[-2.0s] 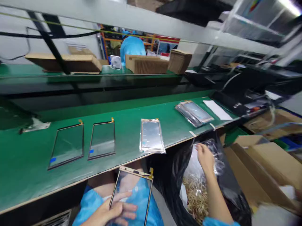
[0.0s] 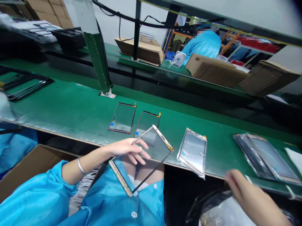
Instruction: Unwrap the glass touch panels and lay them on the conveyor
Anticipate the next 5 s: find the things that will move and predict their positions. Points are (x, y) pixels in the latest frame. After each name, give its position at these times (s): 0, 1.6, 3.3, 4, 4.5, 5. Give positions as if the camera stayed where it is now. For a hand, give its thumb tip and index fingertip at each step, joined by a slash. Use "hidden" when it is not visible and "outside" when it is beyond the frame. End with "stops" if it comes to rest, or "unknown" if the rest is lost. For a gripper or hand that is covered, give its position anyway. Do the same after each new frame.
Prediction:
glass touch panel with gold tab: (141, 160) (158, 142) (113, 130) (62, 105) stops
glass touch panel with gold tab: (193, 151) (193, 151) (193, 151) (193, 151) (195, 148) (194, 143)
left hand: (145, 151)/(146, 151) (155, 142)/(161, 134) (102, 129)/(102, 122) (124, 113)/(126, 108) (194, 146)/(189, 147) (208, 140)/(197, 140)

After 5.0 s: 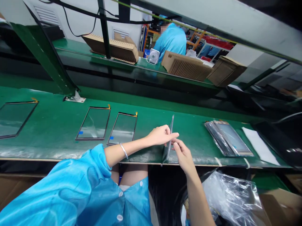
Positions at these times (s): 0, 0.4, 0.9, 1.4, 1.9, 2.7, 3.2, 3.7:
glass touch panel with gold tab: (169, 139) (172, 141) (163, 140) (152, 141) (142, 140) (136, 138) (140, 140) (140, 151)
glass touch panel with gold tab: hidden hidden (176, 142) (155, 140) stops
clear plastic film: hidden hidden hidden hidden hidden hidden (140, 138) (184, 124)
left hand: (178, 135)/(169, 137) (181, 135)/(175, 139) (162, 134)/(160, 135) (140, 129)/(155, 137) (124, 129)/(144, 135) (120, 127)/(136, 131) (140, 154)/(142, 136) (130, 152)/(134, 149)
right hand: (175, 143)/(170, 140) (181, 144)/(177, 148) (184, 149)/(188, 161) (143, 155)/(147, 159) (135, 165)/(130, 164) (137, 167)/(131, 162) (143, 150)/(143, 151) (202, 132)/(202, 137)

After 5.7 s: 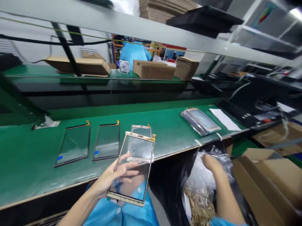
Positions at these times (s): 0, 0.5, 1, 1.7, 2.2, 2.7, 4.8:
glass touch panel with gold tab: (133, 168) (106, 191) (89, 209) (83, 215) (87, 179) (95, 160) outside
left hand: (127, 167)/(130, 155) (109, 188)/(118, 172) (97, 204)/(111, 187) (97, 205)/(111, 190) (95, 168)/(104, 155) (104, 158)/(110, 145) outside

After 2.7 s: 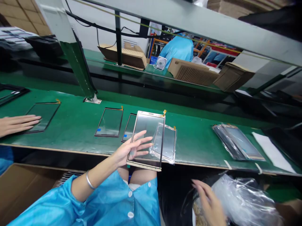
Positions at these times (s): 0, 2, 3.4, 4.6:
glass touch panel with gold tab: (147, 141) (41, 120) (45, 120) (45, 120)
glass touch panel with gold tab: (165, 143) (165, 143) (160, 143) (165, 158)
clear plastic film: hidden (163, 142) (160, 143) (221, 133)
left hand: (141, 141)/(145, 132) (42, 117)/(34, 107) (149, 134)/(157, 135) (157, 156)/(160, 149)
right hand: (191, 185)/(185, 182) (165, 167)/(168, 154) (155, 166)/(153, 165) (234, 129)/(236, 134)

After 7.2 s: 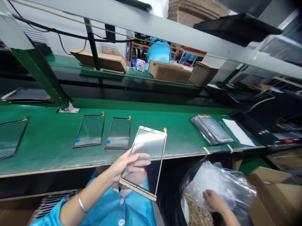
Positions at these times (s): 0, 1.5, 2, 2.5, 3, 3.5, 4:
glass touch panel with gold tab: (144, 162) (150, 185) (144, 180) (142, 168) (144, 191) (144, 181) (147, 164)

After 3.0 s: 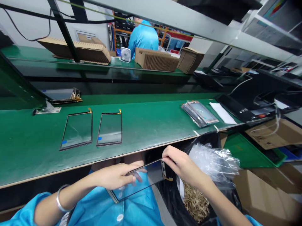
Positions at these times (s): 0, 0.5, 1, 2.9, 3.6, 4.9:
glass touch panel with gold tab: (139, 181) (138, 171) (141, 155) (104, 158) outside outside
black-edged glass panel with blue sticker: (77, 130) (77, 130) (77, 130) (77, 130) (77, 130) outside
black-edged glass panel with blue sticker: (110, 128) (110, 128) (110, 128) (110, 128) (110, 128) (62, 144)
left hand: (139, 178)/(149, 168) (139, 164)/(145, 157) (139, 149)/(141, 141) (86, 164)/(94, 146) outside (10, 150)/(12, 140)
right hand: (165, 159)/(165, 162) (182, 170)/(180, 174) (198, 182)/(200, 186) unknown

